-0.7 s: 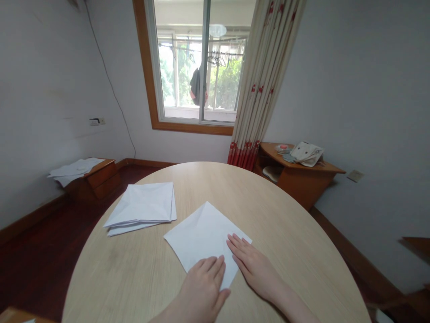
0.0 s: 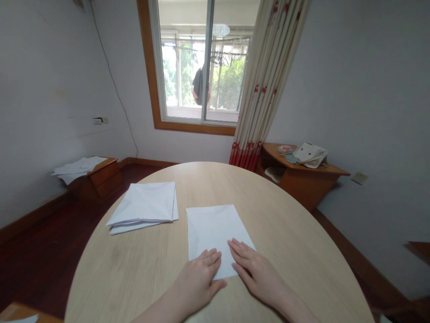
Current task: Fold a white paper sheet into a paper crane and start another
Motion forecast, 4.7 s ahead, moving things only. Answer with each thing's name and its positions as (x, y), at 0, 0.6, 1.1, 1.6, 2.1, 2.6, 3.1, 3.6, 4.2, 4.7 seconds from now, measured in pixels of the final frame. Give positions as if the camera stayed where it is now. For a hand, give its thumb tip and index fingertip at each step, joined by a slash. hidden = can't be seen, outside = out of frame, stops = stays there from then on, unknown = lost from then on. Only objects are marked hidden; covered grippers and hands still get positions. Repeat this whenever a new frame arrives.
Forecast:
white paper sheet: (217, 238) (221, 234) (221, 231) (223, 232) (229, 236) (231, 237) (231, 237) (233, 236) (231, 238) (229, 239)
left hand: (224, 283)/(227, 260) (213, 263)/(217, 262) (202, 253)/(210, 256) (212, 257)/(212, 256) (217, 263)/(215, 267) (213, 263)/(209, 265) (213, 266)/(209, 267) (215, 267)/(211, 270) (217, 274)/(214, 276) (215, 270)/(211, 275)
right hand: (234, 264)/(224, 248) (231, 277)/(225, 249) (237, 276)/(224, 254) (243, 261)/(229, 254) (250, 248)/(248, 254) (256, 242)/(253, 249) (256, 241)/(253, 238) (244, 260)/(226, 249) (235, 252)/(234, 260) (232, 252)/(233, 257)

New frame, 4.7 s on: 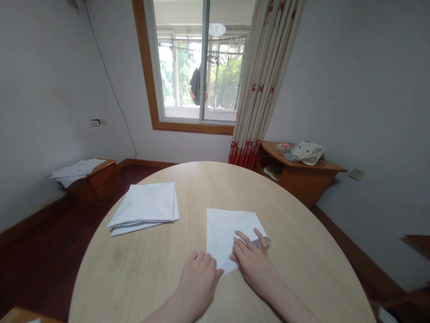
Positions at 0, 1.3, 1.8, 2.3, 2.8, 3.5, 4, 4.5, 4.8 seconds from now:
white paper sheet: (230, 237) (222, 242) (218, 245) (217, 247) (217, 246) (217, 246) stops
left hand: (217, 268)/(213, 273) (229, 283)/(225, 253) (231, 296)/(223, 268) (224, 280)/(226, 269) (225, 276)/(231, 262) (224, 277)/(234, 260) (222, 277)/(233, 259) (221, 273)/(230, 257) (221, 273)/(230, 257)
right hand: (234, 249)/(235, 255) (235, 252)/(229, 249) (234, 252)/(225, 239) (237, 246)/(240, 223) (238, 245)/(241, 222) (238, 248)/(239, 224) (238, 250)/(239, 226) (237, 250)/(234, 232) (240, 247)/(240, 247)

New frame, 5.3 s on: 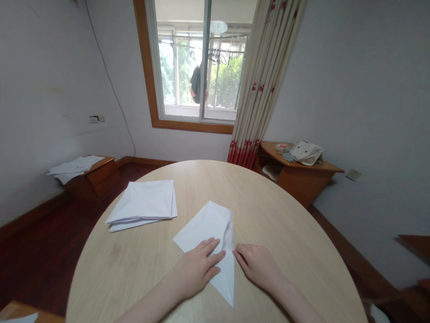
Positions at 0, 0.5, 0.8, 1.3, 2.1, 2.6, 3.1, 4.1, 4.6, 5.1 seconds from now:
right hand: (237, 250)/(240, 260) (237, 260)/(241, 273) (237, 266)/(244, 280) (239, 279)/(245, 292) (242, 296)/(246, 311) (242, 304)/(253, 313) (237, 248)/(243, 259) (240, 292)/(246, 304) (238, 291)/(247, 308) (235, 256)/(229, 256)

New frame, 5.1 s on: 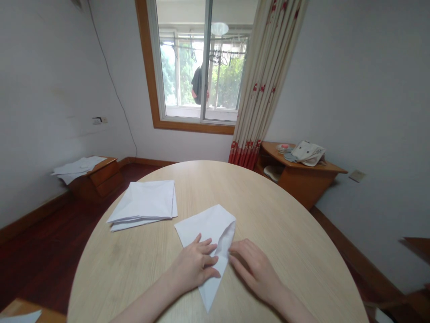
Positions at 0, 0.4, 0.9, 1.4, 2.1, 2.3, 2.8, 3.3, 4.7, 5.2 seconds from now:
white paper sheet: (208, 240) (208, 241) (212, 241) (213, 240) (216, 241) (215, 241) (209, 243) (200, 253) (208, 283) (206, 283)
left hand: (220, 278)/(221, 267) (218, 273)/(212, 254) (216, 269)/(220, 262) (223, 283)/(227, 259) outside/(231, 260) outside/(231, 259) (227, 287)/(230, 267) (226, 279)/(216, 291) (228, 270)/(235, 273) (230, 270)/(228, 289)
right hand: (234, 256)/(228, 257) (236, 252)/(221, 238) (243, 251)/(229, 250) (250, 261)/(229, 257) (241, 260)/(230, 256) (239, 258)/(230, 255) (241, 258)/(232, 261) (241, 255)/(241, 260) (236, 256)/(236, 263) (234, 258)/(234, 263)

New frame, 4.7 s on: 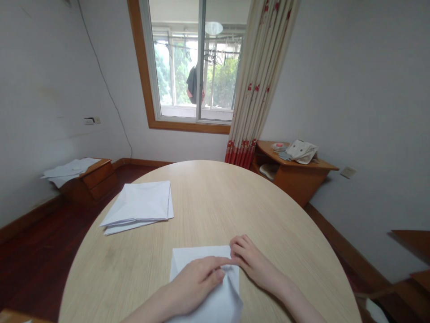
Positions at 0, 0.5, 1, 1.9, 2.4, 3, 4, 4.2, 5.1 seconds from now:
left hand: (225, 270)/(232, 272) (227, 269)/(225, 289) (222, 292)/(228, 288) (230, 295)/(232, 288) (223, 290)/(234, 287) (222, 291)/(230, 284) stops
right hand: (233, 255)/(233, 263) (231, 257)/(231, 263) (231, 259)/(231, 262) (232, 257)/(231, 259) (232, 255)/(230, 258) (233, 255)/(231, 257) (239, 250)/(244, 262) (239, 246)/(245, 257) (240, 257)/(245, 269)

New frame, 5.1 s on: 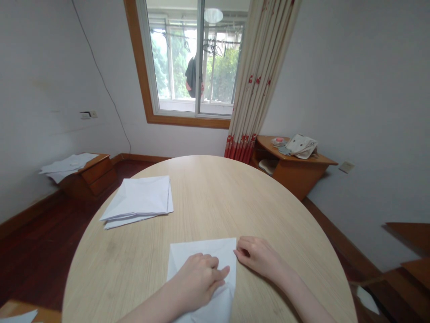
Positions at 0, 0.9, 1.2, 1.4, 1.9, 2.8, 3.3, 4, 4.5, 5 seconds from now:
left hand: (222, 280)/(228, 275) (222, 279)/(226, 274) (223, 281)/(226, 275) (223, 281)/(227, 274) (221, 281)/(227, 272) (222, 283)/(230, 278) (222, 282)/(228, 279) (219, 281)/(227, 275) (216, 264)/(216, 269) (215, 271)/(220, 266)
right hand: (239, 249)/(244, 260) (243, 272)/(248, 281) (244, 279)/(250, 287) (244, 286)/(251, 288) (244, 288)/(251, 289) (241, 281)/(250, 284) (239, 249)/(247, 260) (234, 243)/(238, 251) (229, 259)/(229, 255) (231, 252)/(230, 249)

